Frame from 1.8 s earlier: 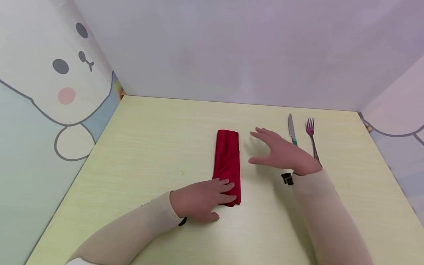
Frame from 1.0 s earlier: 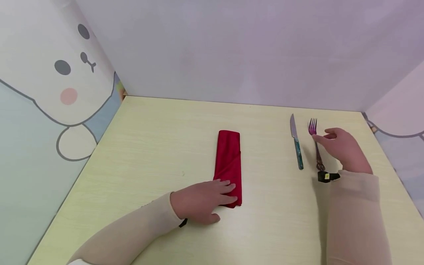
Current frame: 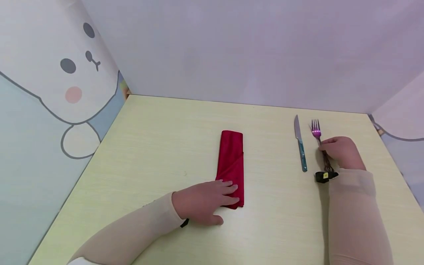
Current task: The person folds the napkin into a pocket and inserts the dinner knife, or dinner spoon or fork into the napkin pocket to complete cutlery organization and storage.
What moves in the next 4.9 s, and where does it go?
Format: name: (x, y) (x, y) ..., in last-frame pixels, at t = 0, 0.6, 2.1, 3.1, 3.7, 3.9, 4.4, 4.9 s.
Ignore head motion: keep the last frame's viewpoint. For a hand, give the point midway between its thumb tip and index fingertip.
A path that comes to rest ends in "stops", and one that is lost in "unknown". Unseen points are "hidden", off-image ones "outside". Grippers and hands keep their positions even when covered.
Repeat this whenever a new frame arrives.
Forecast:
purple metal fork: (321, 146) (321, 146) (241, 140) (225, 145) (224, 153) (224, 155) (223, 159) (222, 164)
right hand: (326, 149) (322, 146) (244, 139) (227, 144) (225, 149) (225, 151) (224, 157) (223, 162)

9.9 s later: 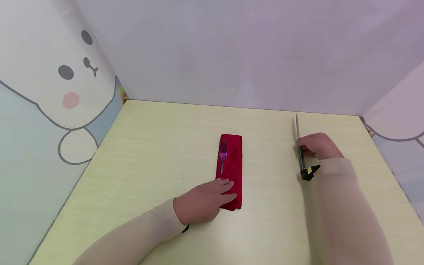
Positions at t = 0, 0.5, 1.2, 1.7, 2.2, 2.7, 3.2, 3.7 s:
dinner knife with teal handle: (299, 144) (300, 144) (273, 142) (249, 136) (241, 132) (239, 132) (236, 138) (237, 137)
right hand: (300, 145) (301, 143) (276, 139) (251, 133) (243, 127) (240, 127) (237, 135) (239, 131)

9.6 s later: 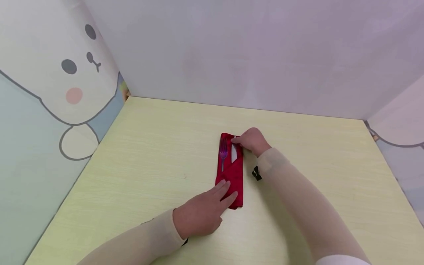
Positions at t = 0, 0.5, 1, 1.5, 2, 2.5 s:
left hand: (228, 209) (229, 210) (229, 210) (225, 206) (221, 199) (225, 189)
right hand: (238, 144) (239, 142) (239, 143) (243, 151) (239, 188) (239, 189)

